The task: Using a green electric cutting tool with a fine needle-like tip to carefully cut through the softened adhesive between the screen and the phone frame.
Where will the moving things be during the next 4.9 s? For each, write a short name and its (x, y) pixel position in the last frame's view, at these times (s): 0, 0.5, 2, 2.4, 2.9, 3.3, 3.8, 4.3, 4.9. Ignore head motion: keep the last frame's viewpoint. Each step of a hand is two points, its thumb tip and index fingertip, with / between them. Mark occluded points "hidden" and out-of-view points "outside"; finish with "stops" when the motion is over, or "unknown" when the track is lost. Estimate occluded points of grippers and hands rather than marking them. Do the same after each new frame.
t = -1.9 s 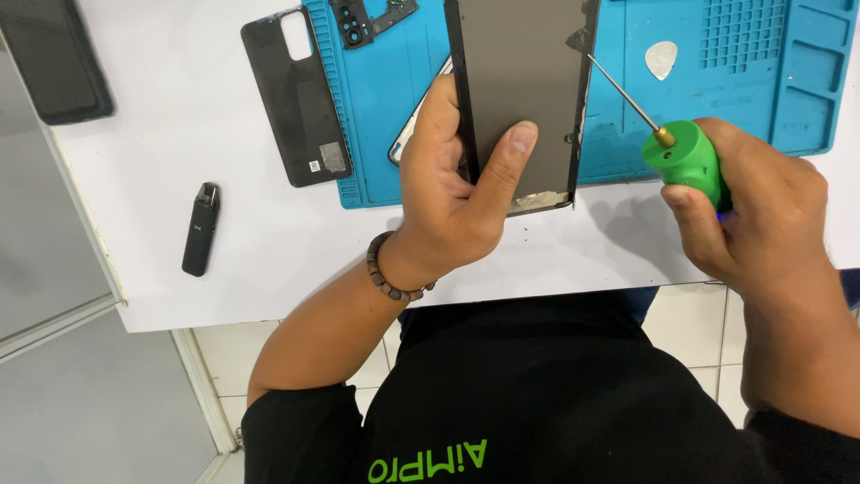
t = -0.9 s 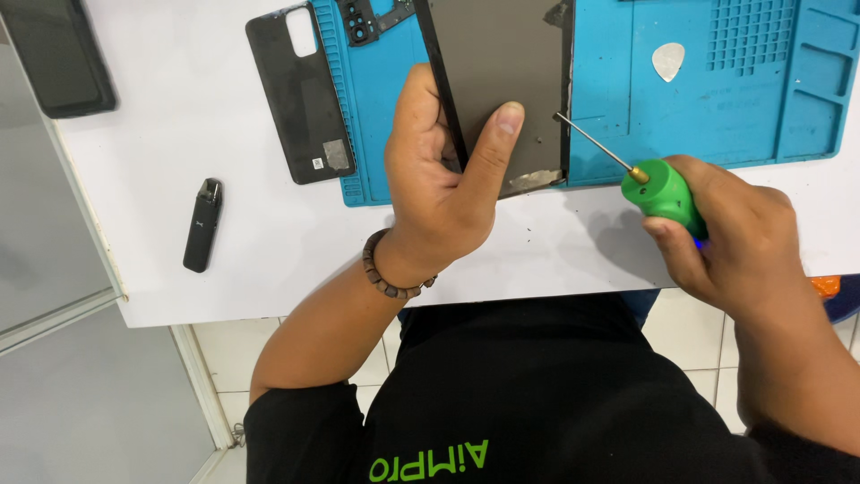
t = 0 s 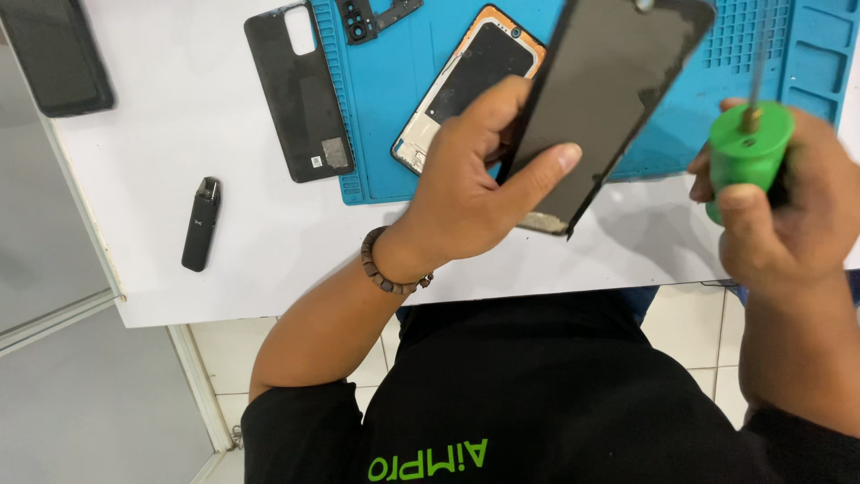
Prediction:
green electric cutting tool: (746, 155) (778, 53) (701, 54) (801, 22) (777, 70) (763, 73) (614, 153) (619, 152) (606, 148)
grey-backed phone screen panel: (602, 101) (605, 70) (492, 55) (637, 22) (665, 112) (652, 109) stops
phone frame with orange trim: (470, 91) (470, 91) (470, 91) (470, 91) (474, 101) (452, 50) (406, 61) (416, 68) (412, 74)
left hand: (570, 150)/(568, 125) (493, 102)/(533, 31) (500, 65)/(475, 7) (448, 18)/outside (495, 108)/(456, 70) (437, 25)/(431, 34) (318, 43)/outside (315, 69)/outside (321, 73)/outside
right hand: (735, 188)/(732, 120) (736, 38)/(710, 70) (641, 92)/(652, 32) (727, 50)/outside (723, 107)/(741, 56) (704, 106)/(755, 50) (607, 184)/(613, 123) (606, 175)/(610, 122) (599, 170)/(603, 125)

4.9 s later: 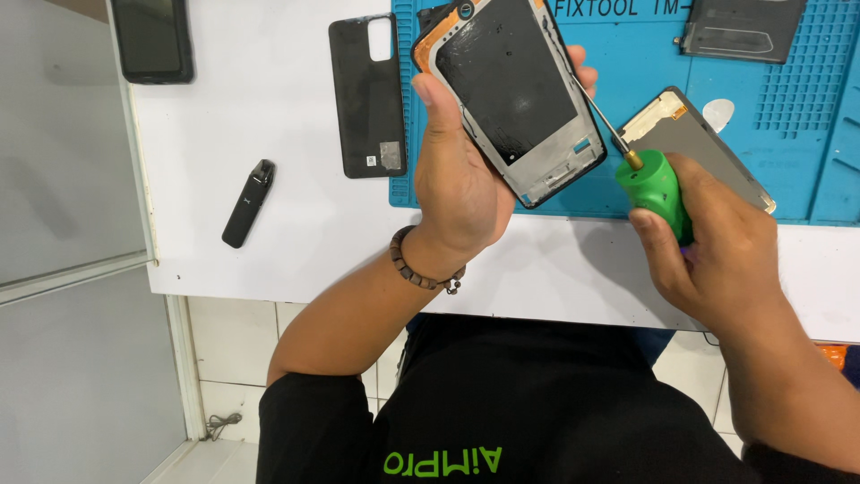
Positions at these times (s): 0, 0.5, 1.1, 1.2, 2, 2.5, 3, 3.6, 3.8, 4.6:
green electric cutting tool: (654, 190) (649, 187) (650, 188) (649, 187) (645, 186) (648, 185) (646, 185) (648, 183) (649, 182) (669, 202)
phone frame with orange trim: (509, 95) (510, 97) (512, 100) (511, 100) (516, 105) (515, 107) (516, 112) (522, 116) (524, 116) (549, 130)
left hand: (422, 83)/(543, 32) (424, 85)/(547, 37) (431, 91)/(551, 40) (431, 91)/(550, 40) (439, 90)/(557, 53) (439, 91)/(569, 68) (443, 96)/(579, 84) (492, 142)/(460, 107) (501, 143)/(468, 112) (487, 85)/(601, 107)

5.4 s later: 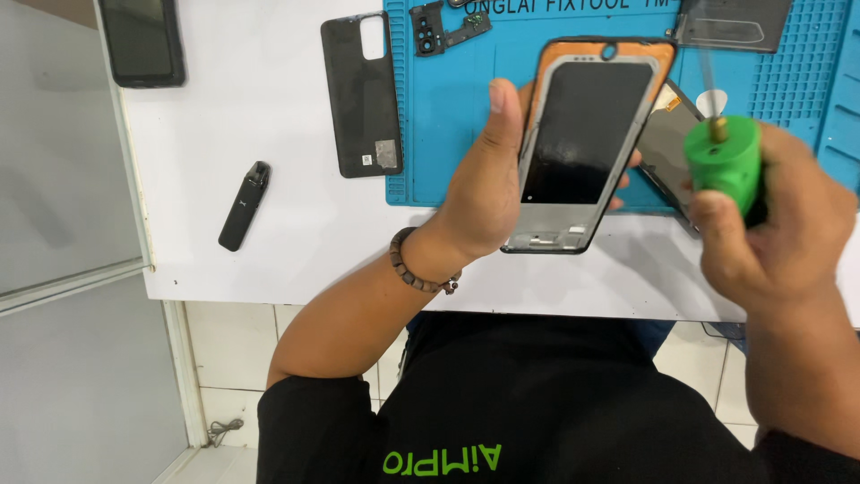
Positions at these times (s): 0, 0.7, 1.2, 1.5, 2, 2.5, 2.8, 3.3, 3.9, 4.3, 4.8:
green electric cutting tool: (726, 161) (828, 126) (690, 187) (685, 207) (674, 214) (664, 213) (672, 212) (661, 215) stops
phone frame with orange trim: (586, 145) (650, 109) (498, 121) (505, 116) (487, 114) (490, 116) (493, 116) (494, 118) (497, 120) (498, 120) (505, 126)
left hand: (502, 94)/(614, 83) (432, 141)/(616, 40) (509, 103)/(553, 59) (529, 112)/(562, 64) (519, 115)/(546, 78) (523, 119)/(547, 81) (526, 121)/(556, 85) (525, 121)/(550, 85) (531, 126)/(556, 90) (531, 128)/(556, 93) (538, 132)/(562, 98)
right hand: (707, 190)/(721, 136) (779, 116)/(799, 69) (668, 208)/(659, 202) (672, 233)/(675, 169) (661, 238)/(668, 183) (652, 236)/(660, 183) (659, 236)/(666, 179) (649, 238)/(656, 187) (649, 231)/(657, 181) stops

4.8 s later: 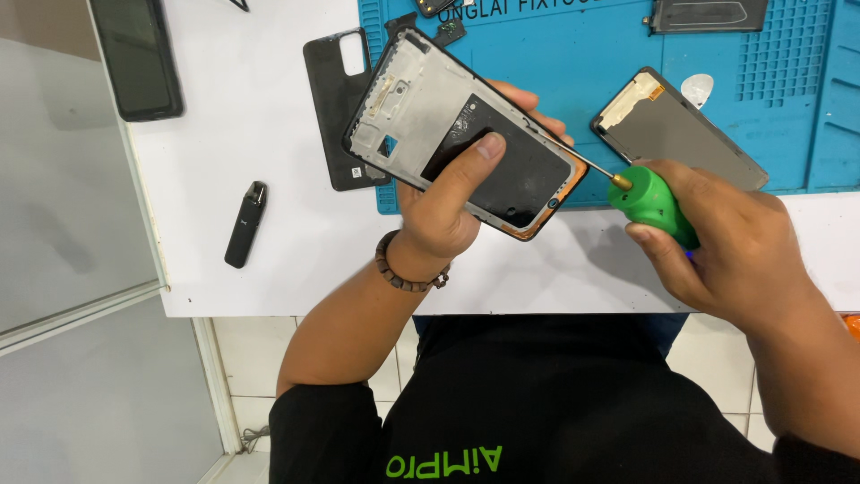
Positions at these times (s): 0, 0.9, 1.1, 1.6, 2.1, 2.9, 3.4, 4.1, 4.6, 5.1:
green electric cutting tool: (650, 203) (674, 213) (679, 212) (676, 204) (673, 194) (662, 167) (682, 146) (788, 135) (855, 138) (856, 133)
phone frame with orange trim: (465, 134) (438, 124) (442, 130) (452, 135) (464, 138) (481, 153) (492, 164) (522, 194) (530, 208) (524, 213)
left hand: (496, 138)/(518, 103) (467, 125)/(490, 89) (469, 132)/(496, 92) (479, 138)/(498, 99) (495, 142)/(518, 110) (516, 158)/(547, 133) (524, 173)/(555, 145) (552, 213)/(588, 184) (542, 235)/(587, 211) (535, 240)/(579, 217)
right hand: (638, 225)/(642, 173) (658, 241)/(663, 178) (665, 235)/(671, 184) (659, 224)/(668, 172) (656, 213)/(664, 167) (646, 188)/(656, 137) (659, 175)/(677, 106) (760, 173)/(779, 79) (824, 172)/(844, 78) (829, 168)/(847, 74)

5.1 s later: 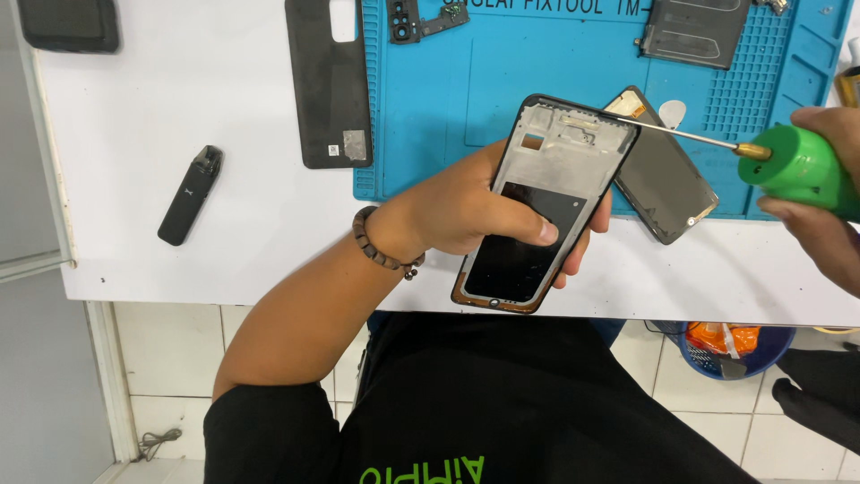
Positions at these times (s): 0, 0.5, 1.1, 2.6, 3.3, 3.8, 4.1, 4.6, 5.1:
green electric cutting tool: (798, 168) (777, 163) (785, 129) (693, 220) (678, 205) (667, 196) (657, 189) (647, 176) (643, 169)
phone frame with orange trim: (543, 204) (544, 208) (547, 244) (467, 100) (477, 111) (488, 123) (488, 121) (486, 119) (497, 117)
left hand: (553, 234)/(599, 213) (556, 236)/(600, 219) (562, 274)/(587, 278) (475, 73)/(512, 36) (497, 95)/(519, 65) (510, 107)/(537, 82) (509, 111)/(537, 86) (510, 103)/(543, 91) (523, 108)/(554, 93)
right hand: (774, 196)/(797, 116) (753, 197)/(774, 106) (750, 172)/(786, 66) (672, 245)/(684, 174) (657, 225)/(671, 164) (648, 221)/(660, 160) (637, 211)/(652, 153) (625, 197)/(639, 141) (626, 179)/(640, 132)

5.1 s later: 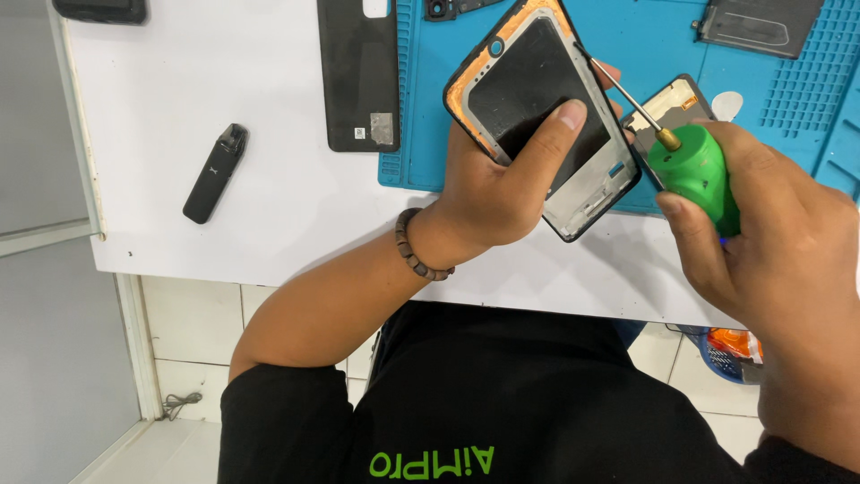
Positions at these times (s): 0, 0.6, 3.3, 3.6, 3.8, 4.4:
green electric cutting tool: (695, 173) (683, 161) (778, 200) (791, 210) (767, 198) (773, 193)
phone frame with orange trim: (543, 114) (551, 124) (611, 217) (619, 213) (603, 217) (604, 223)
left hand: (574, 106)/(608, 90) (585, 115)/(610, 98) (641, 234)/(668, 213) (623, 141)/(683, 190) (582, 125)/(680, 181) (591, 130)/(687, 188)
right hand: (674, 184)/(694, 132) (663, 180)/(696, 112) (754, 227)/(788, 146) (758, 243)/(804, 147) (749, 229)/(771, 140) (745, 213)/(784, 132)

